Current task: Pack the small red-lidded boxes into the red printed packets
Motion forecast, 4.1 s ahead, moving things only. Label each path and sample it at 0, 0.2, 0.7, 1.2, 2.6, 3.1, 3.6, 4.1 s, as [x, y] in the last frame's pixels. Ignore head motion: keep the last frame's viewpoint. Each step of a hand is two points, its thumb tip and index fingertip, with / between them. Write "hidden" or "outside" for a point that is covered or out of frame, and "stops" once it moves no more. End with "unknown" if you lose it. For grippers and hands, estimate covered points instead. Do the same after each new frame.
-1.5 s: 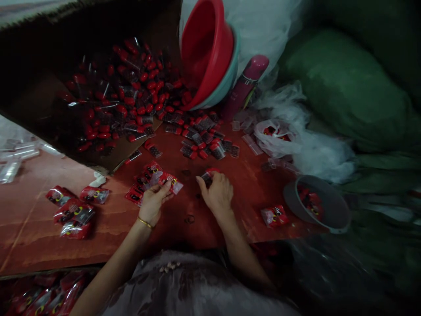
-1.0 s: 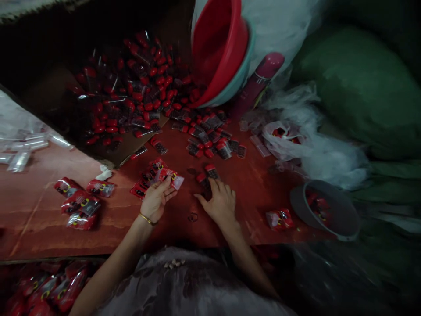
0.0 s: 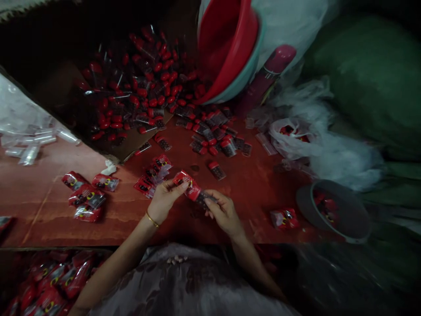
red printed packet: [186, 183] [186, 180] [186, 175] [165, 183] [107, 206] stops
small red-lidded box: [216, 169] [216, 169] [216, 169] [216, 169] [216, 169] [216, 169] [212, 176] [204, 200]
red printed packet: hidden hidden hidden hidden [183, 167] [180, 178] [180, 176] [183, 181]
left hand: [190, 186]/[189, 183] [195, 188]/[193, 186] [193, 186]/[195, 187] [171, 191]/[172, 190] [181, 178]/[179, 166] [186, 180]/[184, 181] [180, 174]/[176, 178] [183, 179]/[182, 179]
right hand: [205, 199]/[200, 197] [203, 194]/[198, 193] [196, 189]/[192, 190] [179, 190]/[182, 189] [186, 172]/[181, 172] [190, 178]/[190, 190] [213, 184]/[215, 172] [214, 200]/[205, 199]

